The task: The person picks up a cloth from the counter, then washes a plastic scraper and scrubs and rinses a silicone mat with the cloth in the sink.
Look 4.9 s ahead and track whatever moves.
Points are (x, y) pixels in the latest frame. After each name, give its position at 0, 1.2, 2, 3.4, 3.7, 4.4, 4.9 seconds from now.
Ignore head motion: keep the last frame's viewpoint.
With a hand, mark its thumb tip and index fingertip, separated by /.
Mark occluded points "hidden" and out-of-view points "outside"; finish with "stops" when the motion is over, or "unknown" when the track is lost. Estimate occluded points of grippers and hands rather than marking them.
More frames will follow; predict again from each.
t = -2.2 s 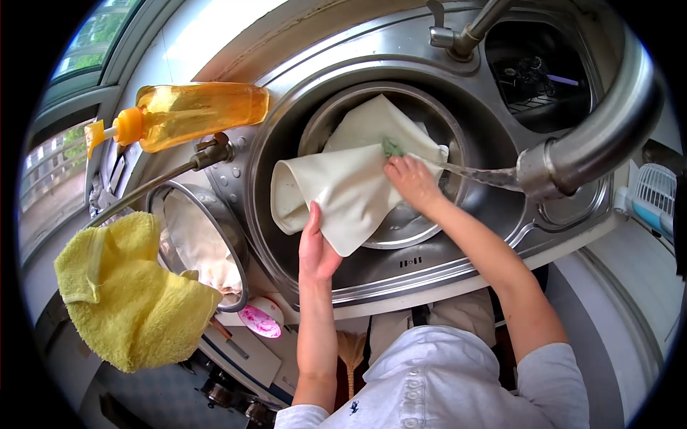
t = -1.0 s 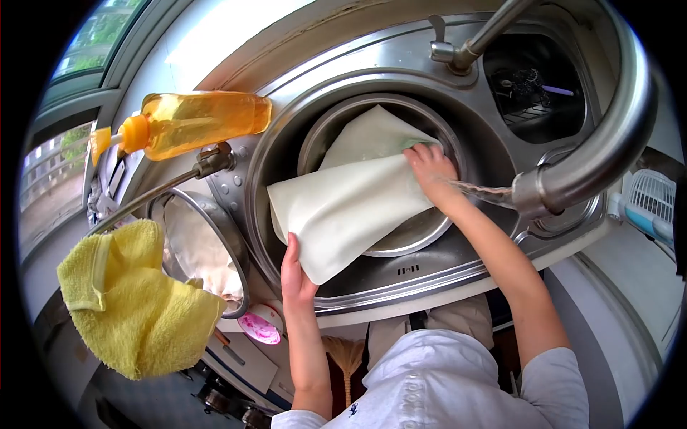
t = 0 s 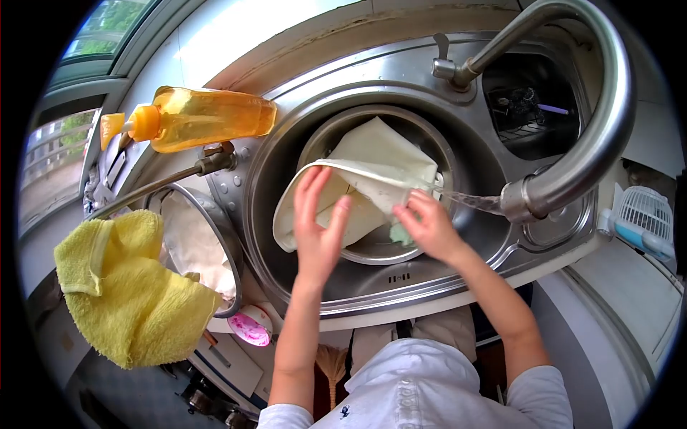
white silicone mat: (365, 177) (359, 196) (364, 207) (364, 189) (368, 194) (373, 183) (369, 190)
small green cloth: (401, 231) (378, 173) (368, 166) (386, 233) (420, 224) (404, 174) (391, 156)
left hand: (345, 203)/(316, 165) (350, 219)/(352, 222) (347, 227)/(351, 226) (344, 237)/(330, 222) (332, 241)/(331, 236) (377, 199)/(387, 201) (363, 210)/(375, 211)
right hand: (396, 214)/(392, 202) (384, 194)/(379, 188) (365, 183)/(362, 179) (381, 219)/(377, 212) (400, 208)/(399, 205) (387, 196)/(386, 185) (397, 160)/(397, 154)

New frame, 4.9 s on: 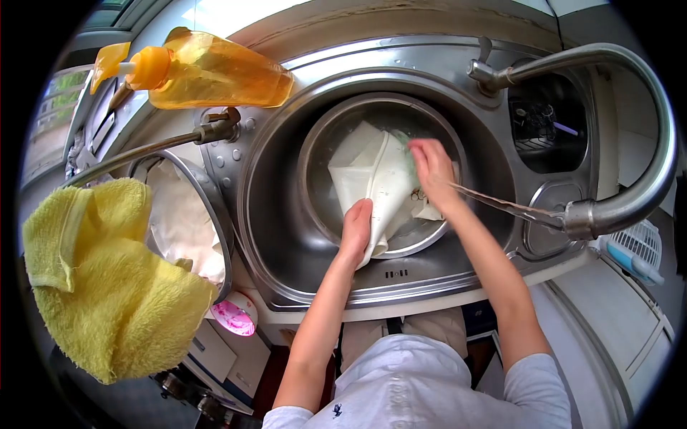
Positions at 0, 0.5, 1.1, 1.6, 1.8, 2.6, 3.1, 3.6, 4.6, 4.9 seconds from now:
white silicone mat: (376, 180) (374, 188) (382, 179) (375, 188) (384, 193) (389, 182) (385, 191) (405, 180) (375, 191) (381, 169)
small green cloth: (406, 148) (398, 163) (391, 179) (409, 220) (418, 244) (431, 192) (425, 157) (368, 187) (411, 180) (365, 201)
left hand: (367, 200)/(378, 203) (372, 197)/(382, 202) (360, 199)/(378, 202) (370, 238)/(365, 220) (346, 251)/(343, 237) (381, 203)/(388, 190) (358, 195)/(378, 192) (369, 202)/(388, 200) (335, 193)/(360, 174) (350, 198)/(376, 181)
right hand: (412, 153)/(411, 147) (379, 170)/(378, 164) (375, 201)/(369, 188) (395, 205)/(396, 199) (409, 233)/(418, 225) (422, 183)/(425, 166) (420, 159)/(421, 149) (367, 191)/(365, 185) (407, 184)/(406, 162) (363, 210)/(358, 193)

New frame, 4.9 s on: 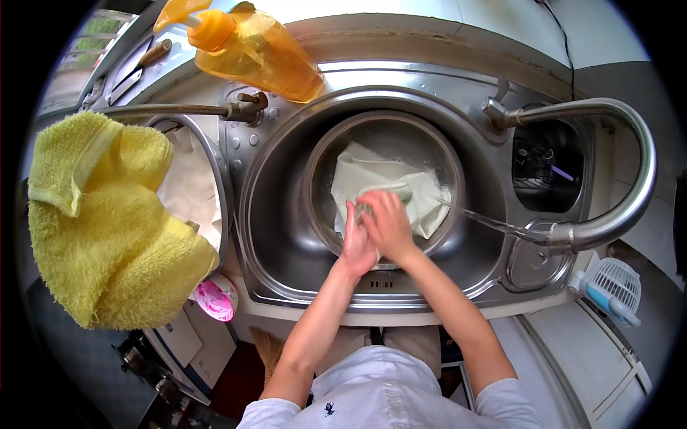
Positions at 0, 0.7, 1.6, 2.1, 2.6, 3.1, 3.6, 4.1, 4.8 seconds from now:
white silicone mat: (386, 182) (381, 189) (374, 201) (375, 202) (391, 216) (404, 198) (387, 216) (392, 196) (377, 204)
small green cloth: (367, 208) (382, 208) (407, 224) (423, 235) (465, 247) (379, 206) (408, 149) (373, 211) (406, 235)
left hand: (352, 203)/(379, 193) (385, 222)/(390, 215) (356, 225)/(354, 219) (376, 254)/(380, 236) (344, 243)/(344, 241) (364, 222)/(371, 226) (354, 232)/(360, 234) (352, 228)/(367, 226) (351, 238)/(344, 227)
right hand: (363, 216)/(361, 199) (388, 201)/(389, 190) (394, 224)/(395, 214) (404, 248)/(410, 237) (464, 208)/(454, 201) (371, 222)/(372, 205) (408, 155)/(414, 143) (370, 225)/(367, 213) (406, 247)/(403, 217)

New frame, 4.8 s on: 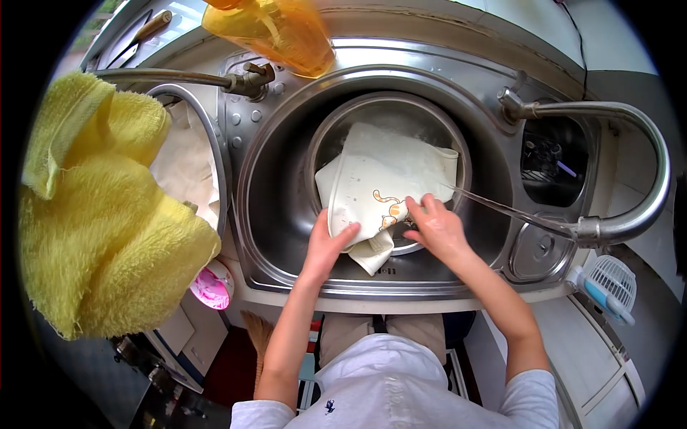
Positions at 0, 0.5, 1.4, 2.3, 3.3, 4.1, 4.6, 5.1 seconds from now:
white silicone mat: (384, 188) (392, 200) (395, 190) (393, 187) (384, 196) (402, 199) (392, 194) (395, 181)
small green cloth: (414, 221) (452, 250) (414, 207) (372, 205) hidden (466, 167) (417, 186) (376, 203)
left hand: (357, 222)/(349, 211) (327, 222)/(328, 211) (389, 225)/(382, 229) (370, 220)/(372, 221) (335, 231)/(337, 209) (384, 193)/(392, 200) (389, 204)/(395, 209) (375, 199)/(387, 200)
right hand: (412, 234)/(410, 203) (452, 235)/(456, 228) (406, 220)/(408, 204) (380, 219)/(374, 206) (418, 216)/(420, 211) (454, 171)/(465, 149) (419, 163)/(416, 153) (382, 208)/(373, 193)

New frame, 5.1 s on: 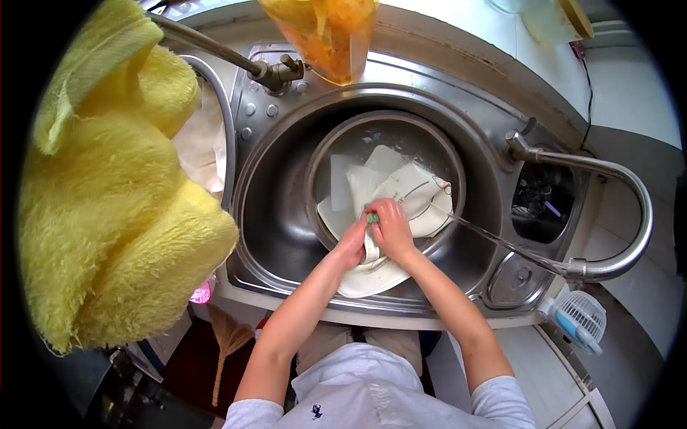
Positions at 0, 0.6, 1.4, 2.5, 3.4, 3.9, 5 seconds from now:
white silicone mat: (392, 198) (384, 210) (384, 218) (390, 235) (381, 212) (394, 196) (391, 205)
small green cloth: (372, 218) (417, 204) (411, 194) (451, 288) (385, 178) (360, 224) (452, 198)
metal faucet handle: (529, 127) (529, 127) (516, 141) (522, 139) stops
left hand: (370, 214)/(381, 216) (374, 222)/(380, 227) (374, 242)/(365, 221) (341, 250)/(345, 242) (356, 240)/(359, 240) (351, 234)/(360, 232) (340, 245)/(338, 235)
right hand: (376, 224)/(370, 208) (417, 187)/(415, 174) (486, 171)/(490, 155) (454, 289)/(447, 269) (381, 204)/(373, 191) (362, 243)/(357, 224) (439, 202)/(442, 200)

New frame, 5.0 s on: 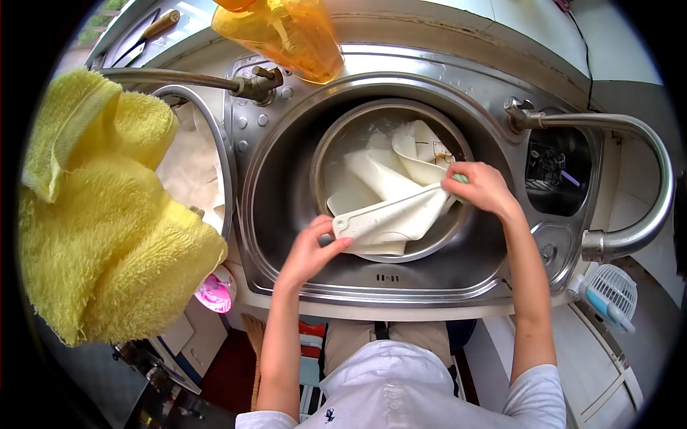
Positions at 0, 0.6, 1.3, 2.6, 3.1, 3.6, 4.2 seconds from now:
white silicone mat: (395, 195) (400, 183) (398, 194) (400, 182) (408, 187) (407, 186) (398, 188)
small green cloth: (459, 179) (384, 201) (433, 196) (397, 182) (364, 195) (377, 202) hidden
left hand: (347, 241)/(346, 232) (361, 227)/(370, 223) (440, 260)/(441, 246) (362, 202)/(371, 202) (357, 207)/(364, 202) (358, 206)/(368, 203) (353, 214)/(346, 194)
right hand: (445, 185)/(449, 183) (390, 218)/(384, 204) (446, 219)/(436, 200) (406, 190)/(399, 177) (370, 213)/(361, 199) (386, 200)/(382, 188) (401, 215)/(405, 203)

